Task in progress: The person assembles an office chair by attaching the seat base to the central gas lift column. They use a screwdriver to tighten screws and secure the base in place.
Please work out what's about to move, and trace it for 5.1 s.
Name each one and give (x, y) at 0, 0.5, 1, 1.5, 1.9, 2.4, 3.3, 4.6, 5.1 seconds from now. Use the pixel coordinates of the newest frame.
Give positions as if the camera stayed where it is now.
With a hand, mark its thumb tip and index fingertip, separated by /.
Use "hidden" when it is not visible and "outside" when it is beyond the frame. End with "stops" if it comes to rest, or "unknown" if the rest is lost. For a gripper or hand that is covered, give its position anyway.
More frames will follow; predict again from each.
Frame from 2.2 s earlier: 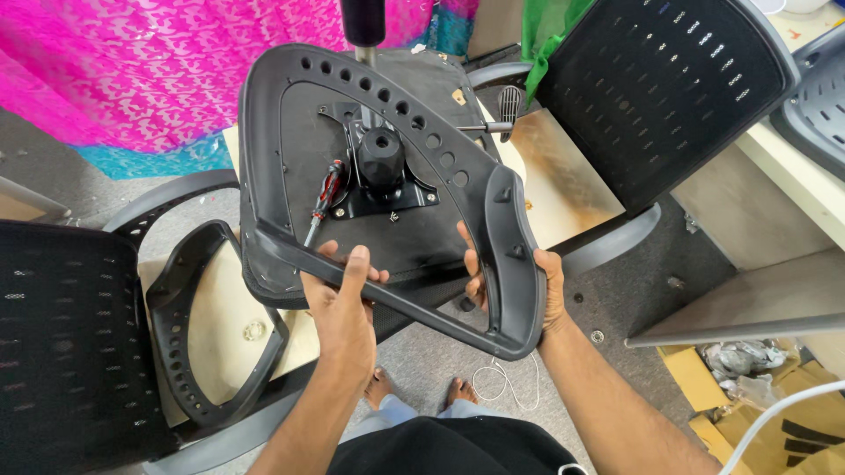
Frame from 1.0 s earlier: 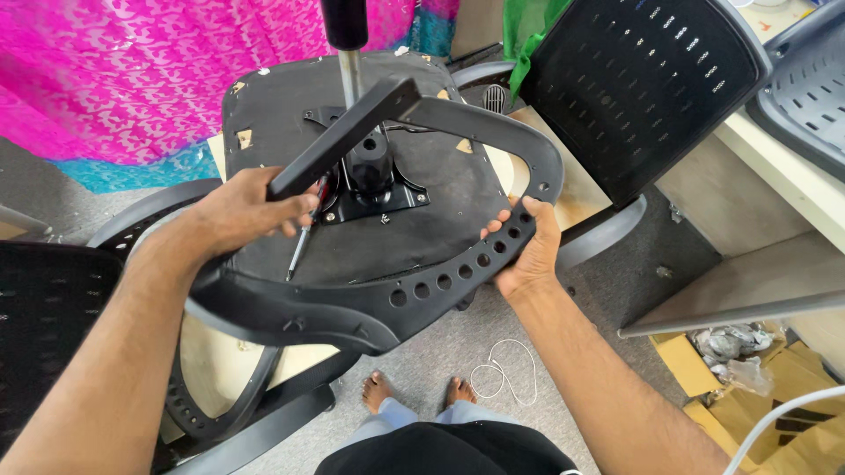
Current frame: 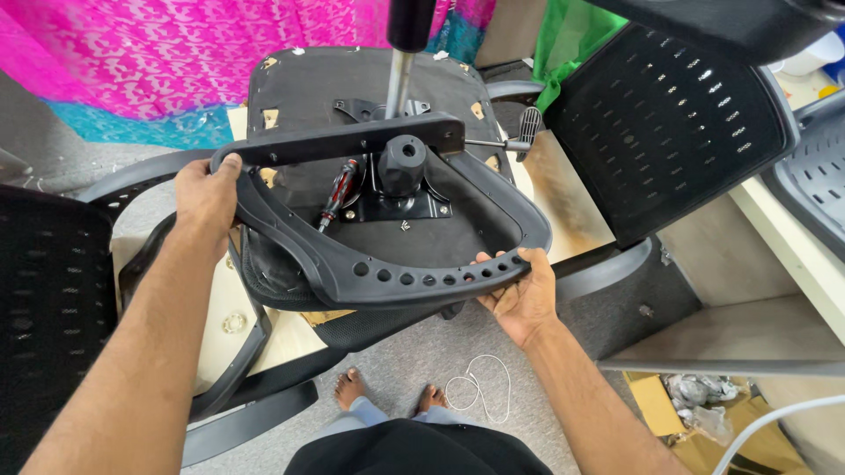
black plastic armrest with a row of holes: (330, 141) (326, 140) (332, 139) (332, 142) (332, 140) (332, 143) (332, 138) (346, 151) (346, 151)
red and black screwdriver: (338, 195) (338, 195) (338, 195) (338, 195) (360, 187) (353, 163) (367, 185) (504, 204) (510, 214)
left hand: (237, 157)/(236, 164) (228, 169)/(205, 154) (288, 170)/(279, 153) (329, 217)/(315, 210) (345, 211)/(328, 203) (336, 203)/(322, 173) (341, 184)/(361, 177) (400, 240)/(400, 227) (407, 236)/(405, 233)
right hand: (523, 249)/(501, 253) (508, 257)/(484, 297) (503, 258)/(488, 310) (500, 259)/(487, 311) (500, 259)/(486, 309) (503, 263)/(490, 311) (495, 260)/(497, 313) (524, 191)/(509, 194) (515, 203)/(502, 206)

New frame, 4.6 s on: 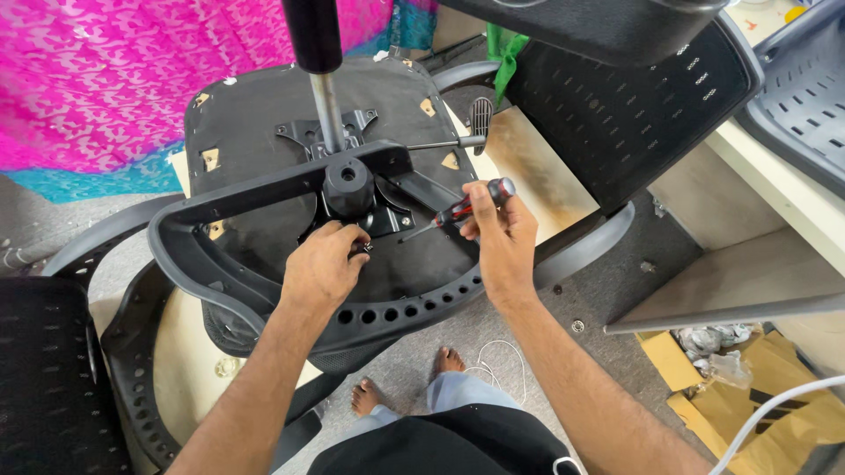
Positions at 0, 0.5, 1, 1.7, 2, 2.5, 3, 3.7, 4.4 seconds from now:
red and black screwdriver: (456, 211) (464, 220) (462, 221) (460, 213) (459, 215) (458, 218) (457, 220) (460, 213) (473, 213)
small black screw: hidden hidden hidden (383, 241) (383, 244) (382, 245) (381, 244) (384, 242) (401, 241)
left hand: (366, 258)/(363, 243) (374, 251)/(371, 247) (377, 249)/(376, 245) (378, 249)/(375, 239) (376, 249)/(373, 237) (377, 250)/(378, 237) (377, 249)/(378, 236) (379, 249)/(381, 237) (395, 250)/(396, 235)
right hand: (478, 190)/(465, 193) (471, 204)/(461, 207) (466, 206)/(457, 207) (487, 193)/(467, 193) (490, 194)/(469, 195) (496, 194)/(473, 196) (500, 197)/(476, 198) (469, 210)/(491, 172) (485, 204)/(506, 177)

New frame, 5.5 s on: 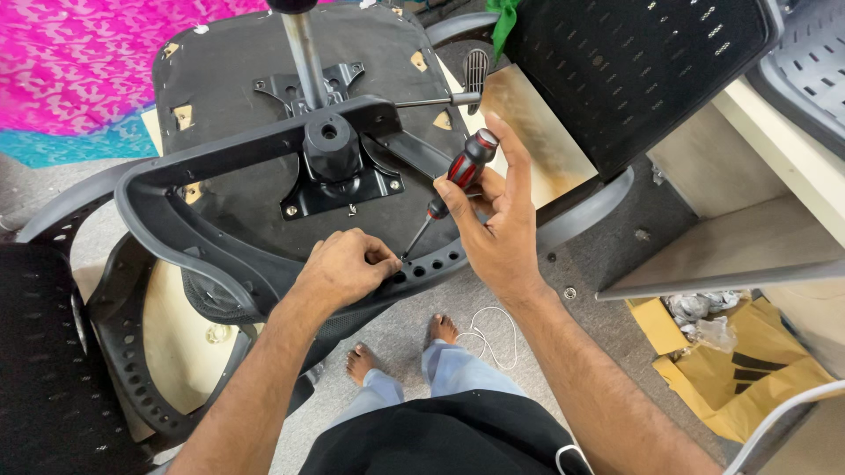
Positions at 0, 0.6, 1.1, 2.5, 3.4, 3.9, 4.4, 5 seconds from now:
red and black screwdriver: (450, 187) (453, 197) (443, 199) (420, 203) (388, 207) (381, 205) (381, 193) (397, 205)
right hand: (442, 186)/(489, 120) (444, 199)/(488, 133) (433, 205)/(475, 135) (433, 190)/(429, 146) (369, 230)/(369, 177) (370, 226)/(360, 178) (371, 210)/(371, 164) (384, 225)/(385, 180)

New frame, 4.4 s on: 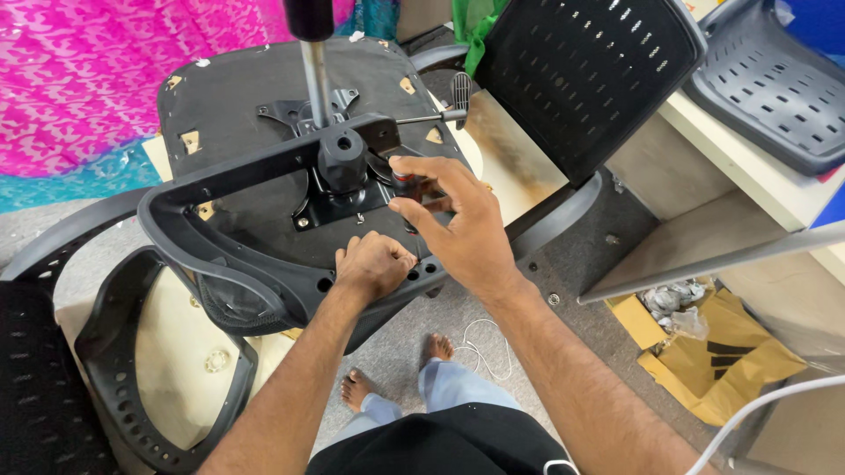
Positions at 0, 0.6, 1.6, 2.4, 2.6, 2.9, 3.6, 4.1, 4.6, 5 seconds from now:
red and black screwdriver: (407, 191) (422, 201) (438, 209) (427, 212) (436, 210) (441, 213) (449, 212) (440, 210) (448, 202) (427, 207)
left hand: (408, 262)/(415, 267) (415, 263)/(413, 277) (442, 299)/(427, 263) (445, 297)/(426, 267) (447, 295)/(422, 266) (450, 296)/(424, 259) (454, 297)/(430, 263) (452, 294)/(422, 260) (453, 295)/(429, 268) (450, 256)/(432, 233)
right hand: (398, 208)/(398, 167) (411, 220)/(411, 180) (432, 229)/(419, 187) (425, 231)/(420, 194) (421, 229)/(427, 195) (438, 222)/(439, 195) (425, 225)/(433, 194) (433, 224)/(426, 190) (447, 213)/(437, 182) (439, 218)/(430, 188)

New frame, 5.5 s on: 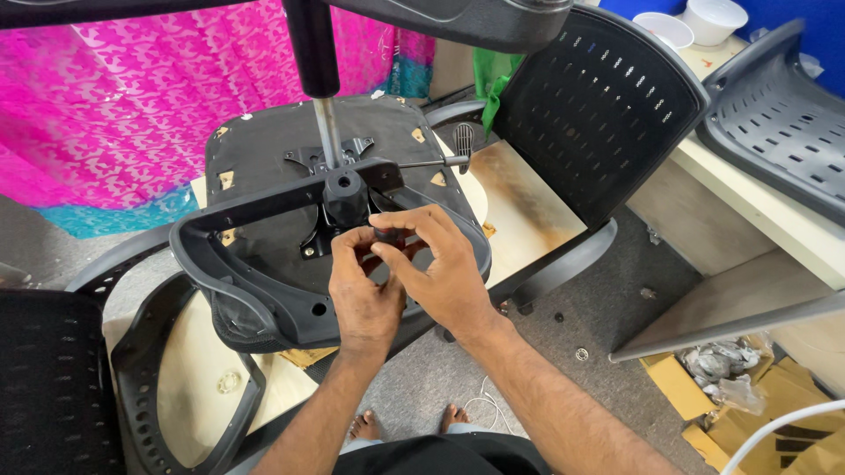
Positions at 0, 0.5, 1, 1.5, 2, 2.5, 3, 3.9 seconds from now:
left hand: (403, 255)/(373, 235) (394, 258)/(373, 231) (401, 258)/(380, 231) (401, 259)/(376, 232) (403, 258)/(379, 231) (399, 270)/(376, 230) (396, 270)/(373, 226) (388, 280)/(379, 227)

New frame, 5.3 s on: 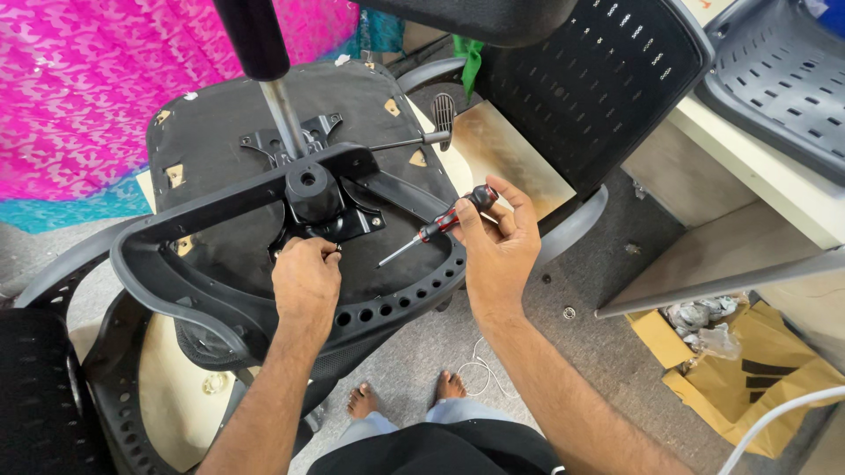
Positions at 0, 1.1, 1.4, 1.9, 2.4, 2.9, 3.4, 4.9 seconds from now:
black plastic armrest with a row of holes: (235, 201) (235, 201) (235, 201) (235, 201) (235, 201) (220, 204) (216, 204) (233, 200)
red and black screwdriver: (442, 223) (424, 238) (437, 235) (434, 251) (427, 245) (394, 247) (388, 241) (379, 248)
small metal screw: (338, 249) (371, 282) (368, 282) (375, 283) (367, 285) (328, 292) (321, 281) (318, 288)
left hand: (337, 254)/(333, 252) (334, 282)/(336, 272) (358, 283)/(359, 270) (359, 287)/(366, 276) (332, 284)/(348, 270) (318, 292)/(331, 271) (312, 281)/(319, 271) (306, 300)/(321, 274)
right hand: (464, 205)/(488, 181) (437, 228)/(467, 197) (448, 228)/(482, 201) (444, 242)/(472, 216) (443, 235)/(473, 208) (411, 235)/(438, 203) (407, 228)/(435, 197) (394, 239)/(423, 209)

